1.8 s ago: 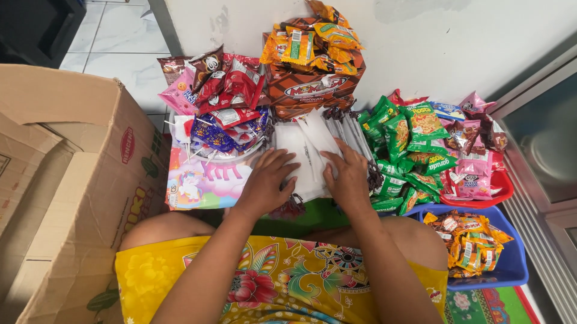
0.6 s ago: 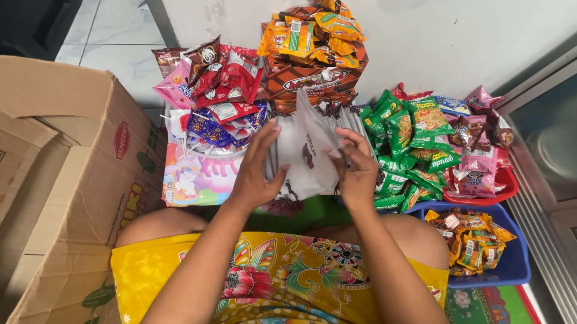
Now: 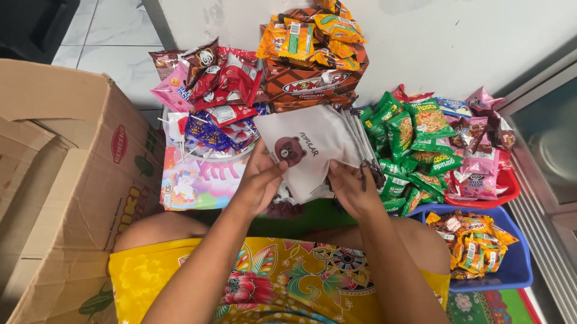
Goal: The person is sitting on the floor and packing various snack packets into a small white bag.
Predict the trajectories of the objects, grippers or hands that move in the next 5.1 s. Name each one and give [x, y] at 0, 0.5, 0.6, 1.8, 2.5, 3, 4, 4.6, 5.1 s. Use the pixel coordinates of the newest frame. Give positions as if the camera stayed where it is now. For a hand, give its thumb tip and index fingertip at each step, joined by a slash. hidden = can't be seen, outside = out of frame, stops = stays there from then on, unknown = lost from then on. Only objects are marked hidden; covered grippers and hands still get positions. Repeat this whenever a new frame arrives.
translucent white drawstring bag with bear print: [307, 151] [298, 154] [301, 153] [302, 151] [289, 150] [277, 151] [300, 145] [315, 146] [310, 148]
green Garuda Rosta peanut packet: [401, 133] [401, 133] [401, 133] [405, 130] [343, 145] [347, 148] [335, 158] [331, 152] [313, 159]
left hand: [287, 162]/[277, 123] [275, 157]/[231, 115] [266, 159]/[226, 116] [308, 157]/[316, 149] [309, 154]/[316, 147] [313, 160]/[320, 155] [328, 164]/[334, 160] [317, 183]/[323, 147] [315, 182]/[318, 145]
right hand: [333, 163]/[330, 147] [346, 162]/[353, 137] [351, 164]/[356, 138] [407, 135]/[428, 110] [361, 158]/[358, 148] [350, 157]/[336, 148] [319, 179]/[333, 142] [355, 149]/[351, 142] [342, 161]/[348, 140]

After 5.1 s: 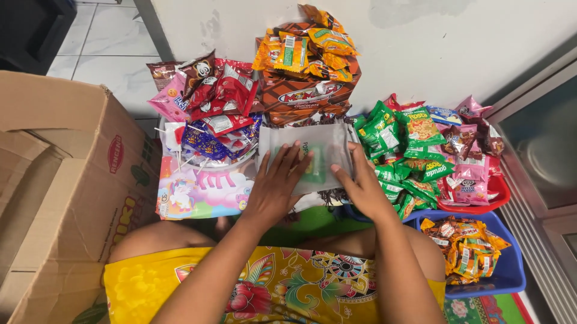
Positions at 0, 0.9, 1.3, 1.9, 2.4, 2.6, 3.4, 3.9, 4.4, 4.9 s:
red Hello Panda packet: [234, 90] [234, 90] [235, 97] [327, 166] [383, 146] [375, 150] [338, 149] [329, 151] [330, 152] [314, 152]
left hand: [309, 191]/[312, 154] [219, 107]/[231, 87] [217, 90]/[225, 91] [315, 170]/[316, 160] [315, 189]/[304, 148] [317, 194]/[302, 148] [316, 196]/[303, 150] [316, 196]/[307, 152] [315, 199]/[308, 154] [313, 194]/[297, 146]
right hand: [335, 170]/[342, 149] [342, 162]/[361, 146] [352, 161]/[369, 147] [332, 171]/[330, 162] [388, 149]/[426, 132] [377, 151]/[397, 137] [353, 157]/[354, 143] [364, 150]/[346, 145] [356, 161]/[360, 152] [328, 166]/[328, 172]

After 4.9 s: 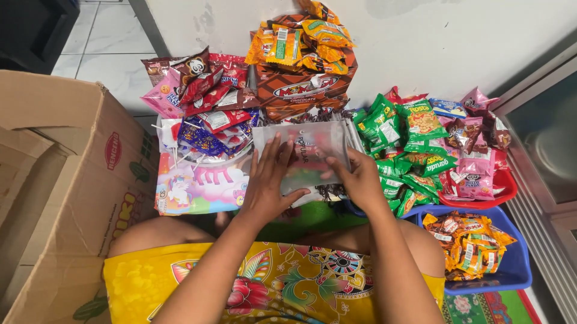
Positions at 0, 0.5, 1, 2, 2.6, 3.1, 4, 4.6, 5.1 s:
red Hello Panda packet: [310, 147] [302, 146] [301, 148] [289, 144] stops
orange snack packet: [326, 34] [326, 34] [326, 34] [326, 34] [319, 30] [333, 37] [339, 158] [325, 148] [325, 148]
left hand: [309, 190]/[292, 141] [305, 189]/[299, 144] [305, 191]/[300, 145] [311, 196]/[303, 145] [305, 191]/[287, 140] [304, 193]/[287, 140] [311, 193]/[295, 139] [236, 151]/[235, 144] [242, 147]/[238, 148]
right hand: [324, 161]/[324, 166] [315, 175]/[320, 158] [321, 165]/[317, 149] [341, 151]/[355, 130] [315, 54]/[317, 20] [337, 39]/[332, 38] [355, 144]/[355, 130] [348, 144]/[360, 128] [352, 142]/[360, 134]

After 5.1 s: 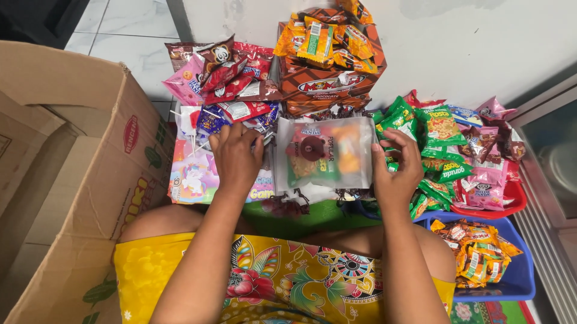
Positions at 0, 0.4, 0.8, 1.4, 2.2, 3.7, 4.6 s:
green Garuda Rosta peanut packet: [312, 168] [312, 168] [312, 168] [312, 168] [325, 169] hidden hidden
orange snack packet: [347, 149] [347, 149] [347, 149] [347, 149] [360, 147] [338, 141] [328, 134]
blue-wrapped lollipop: hidden [272, 131] [325, 162] [387, 143] [352, 139] [328, 155] hidden
left hand: [261, 140]/[258, 141] [251, 132]/[254, 130] [316, 161]/[320, 158] [330, 179]/[330, 149] [328, 179]/[320, 138] [329, 184]/[307, 116] [218, 104]/[236, 117]
right hand: [377, 143]/[386, 136] [361, 151]/[376, 140] [332, 165]/[330, 160] [387, 152]/[400, 141] [364, 147]/[364, 139] [369, 156]/[372, 143] [421, 139]/[413, 132]

